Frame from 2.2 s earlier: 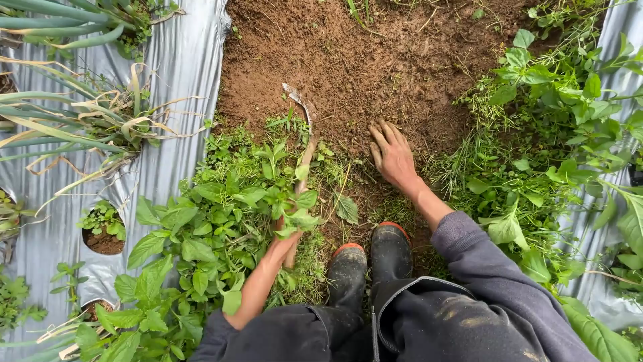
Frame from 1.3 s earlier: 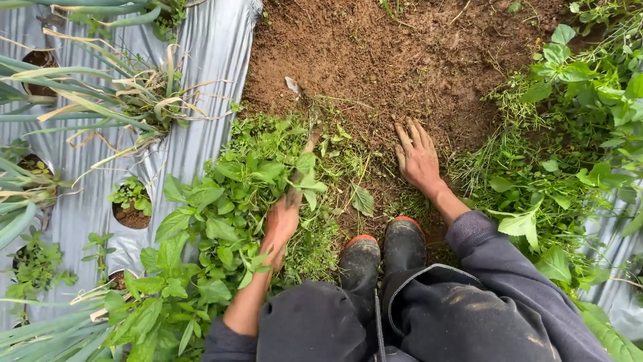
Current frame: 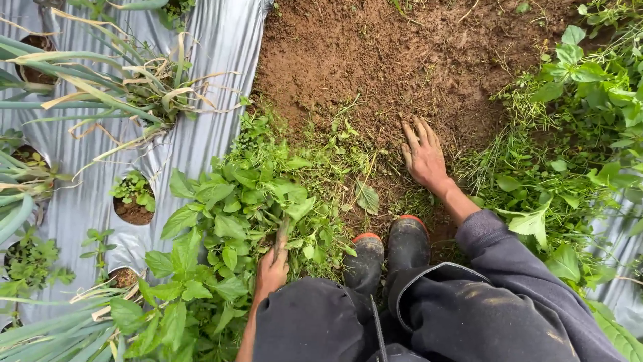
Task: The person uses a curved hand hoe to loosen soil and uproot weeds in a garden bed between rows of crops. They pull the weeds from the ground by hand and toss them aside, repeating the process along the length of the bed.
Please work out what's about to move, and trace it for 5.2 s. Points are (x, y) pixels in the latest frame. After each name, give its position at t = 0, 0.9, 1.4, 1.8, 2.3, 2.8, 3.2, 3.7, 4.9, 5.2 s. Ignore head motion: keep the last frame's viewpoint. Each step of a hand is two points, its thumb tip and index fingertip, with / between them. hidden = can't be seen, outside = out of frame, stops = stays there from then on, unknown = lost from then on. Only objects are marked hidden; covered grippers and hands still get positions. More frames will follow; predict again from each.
curved hand hoe with wooden handle: (284, 223) (290, 165) (311, 163) (317, 201) (295, 213) (298, 242) (289, 238) (266, 236) (266, 240) (237, 273)
bunch of uprooted weeds: hidden hidden (345, 161) (274, 137) (307, 165) (322, 178) (332, 187) (371, 160) (321, 166) (353, 147)
left hand: (285, 249)/(288, 255) (286, 209)/(275, 193) (305, 217)/(303, 219) (307, 227)/(304, 228) (275, 265)/(273, 263) (260, 285)/(276, 302) (261, 288)/(257, 301) (226, 311)/(222, 296) (260, 273)/(251, 276) (235, 319)/(240, 305)
right hand: (401, 147)/(404, 126) (333, 138)/(328, 112) (350, 161)/(346, 151) (270, 153)/(230, 145) (315, 167)/(308, 158) (338, 170)/(331, 172) (339, 189)/(348, 190) (389, 151)/(383, 147) (330, 159)/(326, 164) (354, 154)/(338, 142)

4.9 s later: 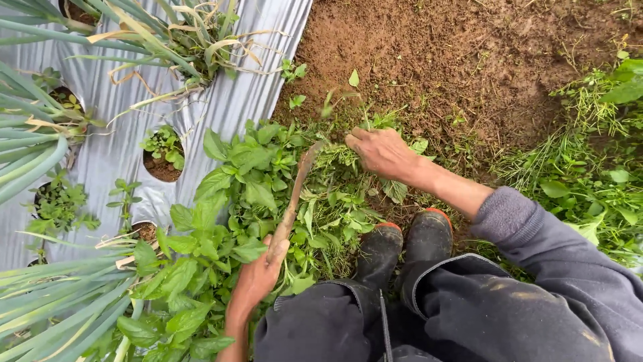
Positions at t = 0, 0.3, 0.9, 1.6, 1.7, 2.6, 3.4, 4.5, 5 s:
curved hand hoe with wooden handle: (290, 213) (259, 242) (239, 237) (255, 256) (254, 242) (280, 238) (272, 236) (334, 140) (323, 131)
bunch of uprooted weeds: (357, 146) (393, 130) (382, 135) (372, 126) (368, 126) (402, 116) (365, 116) (413, 160) (463, 120)
left hand: (282, 245)/(271, 248) (254, 286)/(258, 274) (253, 273)/(260, 281) (263, 295)/(262, 280) (268, 280)/(272, 282) (282, 272)/(283, 268) (276, 263)/(280, 274) (330, 162)/(322, 171) (324, 163)/(322, 175)
right hand: (367, 140)/(361, 144) (393, 137)/(377, 123) (293, 165)/(286, 152) (354, 130)/(362, 133) (352, 134)/(344, 117) (401, 120)/(401, 126) (352, 124)/(352, 107) (414, 163)/(410, 160) (432, 141)/(452, 125)

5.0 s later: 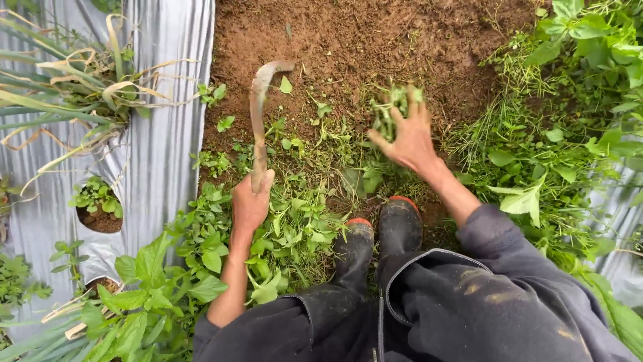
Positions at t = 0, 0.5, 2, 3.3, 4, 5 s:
curved hand hoe with wooden handle: (259, 149) (261, 149) (264, 152) (388, 183) (369, 175) (357, 202)
bunch of uprooted weeds: (394, 111) (376, 156) (405, 116) (544, 68) (538, 82) (531, 87)
left hand: (268, 181)/(270, 194) (276, 178)/(269, 194) (275, 182)/(273, 192) (373, 196)/(362, 204) (354, 190)/(340, 199) (327, 214)/(315, 224)
right hand: (369, 137)/(387, 116) (371, 183)/(363, 165) (384, 126)/(401, 112) (523, 77)/(563, 60) (579, 71)/(565, 63) (516, 87)/(550, 59)

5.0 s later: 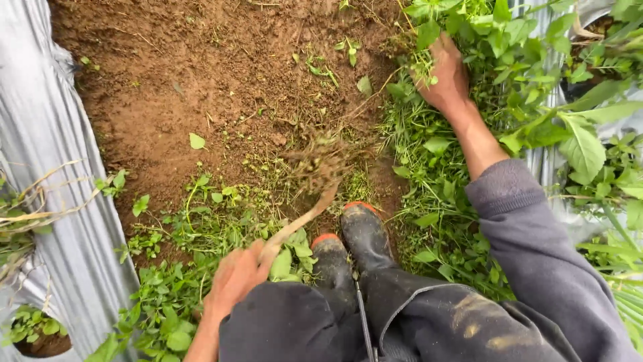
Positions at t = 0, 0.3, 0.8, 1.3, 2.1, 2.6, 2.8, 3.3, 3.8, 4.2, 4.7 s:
curved hand hoe with wooden handle: (298, 223) (323, 153) (288, 205) (227, 188) (255, 172) (231, 182) (268, 187) (329, 112) (331, 132) (301, 153) (292, 158)
bunch of uprooted weeds: (422, 60) (423, 56) (420, 60) (317, 92) (320, 145) (366, 116) (404, 82) (460, 79) (454, 82) (452, 88) (451, 87)
left hand: (271, 246)/(265, 259) (316, 175)/(311, 186) (278, 223)/(268, 247) (233, 208)/(248, 235) (254, 194)/(261, 203) (234, 200)/(244, 212) (267, 203)/(271, 214) (328, 135)/(322, 141) (324, 152)/(321, 162) (300, 173)/(298, 187) (290, 180)/(286, 193)
right hand: (409, 65)/(429, 29) (409, 65)/(433, 25) (407, 67)/(426, 30) (308, 119)/(315, 75) (328, 154)/(325, 151) (355, 126)/(382, 131) (389, 76)/(420, 85) (456, 88)/(463, 76) (438, 83)/(468, 67) (435, 88)/(468, 69) (434, 82)/(464, 60)

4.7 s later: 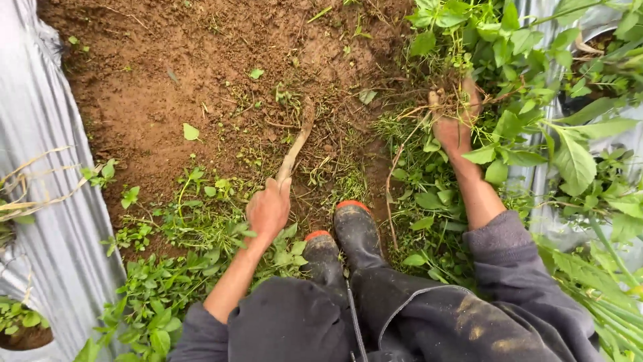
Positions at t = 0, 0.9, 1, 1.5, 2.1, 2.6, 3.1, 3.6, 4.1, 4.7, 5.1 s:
curved hand hoe with wooden handle: (289, 161) (281, 169) (277, 172) (260, 203) (227, 213) (187, 196) (197, 195) (199, 196) (201, 194) (225, 164) (269, 38)
bunch of uprooted weeds: (450, 99) (444, 97) (444, 98) (441, 103) (338, 125) (242, 141) (287, 192) (333, 57) hidden hidden hidden
left hand: (286, 183)/(282, 196) (278, 197)/(274, 208) (276, 193)/(273, 202) (258, 230)/(256, 241) (220, 235)/(247, 259) (199, 216)/(214, 235) (209, 215)/(215, 233) (211, 217)/(218, 231) (211, 217)/(218, 223) (225, 194)/(225, 192) (259, 58)/(263, 30)
right hand: (434, 92)/(464, 73) (424, 98)/(454, 80) (424, 95)/(454, 78) (422, 101)/(451, 86) (348, 131)/(351, 112) (251, 169)/(214, 110) (292, 186)/(266, 184) (331, 4)/outside (303, 1)/outside (310, 134)/(307, 127) (311, 161)/(314, 153)

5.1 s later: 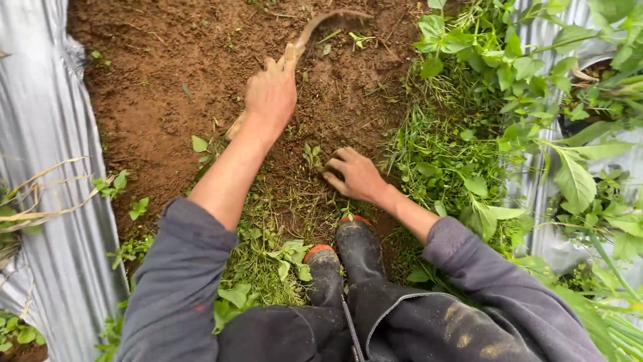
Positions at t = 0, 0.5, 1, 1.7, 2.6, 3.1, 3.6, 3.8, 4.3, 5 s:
curved hand hoe with wooden handle: (291, 55) (280, 164) (269, 174) (220, 211) (246, 198) (274, 187) (281, 191) (288, 213) (235, 217) (247, 212)
left hand: (281, 74)/(286, 48) (271, 165)/(266, 175) (264, 203)/(274, 168) (234, 242)/(219, 201) (253, 232)/(247, 223) (275, 221)/(274, 215) (272, 239)/(275, 233) (276, 254)/(278, 247) (238, 247)/(235, 238) (256, 245)/(248, 244)
right hand: (325, 174)/(328, 166) (366, 115)/(376, 91) (338, 152)/(338, 152) (332, 166)/(329, 150) (349, 97)/(350, 101) (299, 111)/(293, 91) (293, 161)/(290, 145) (299, 143)/(298, 132) (298, 155)/(299, 153) (295, 144)/(293, 122)

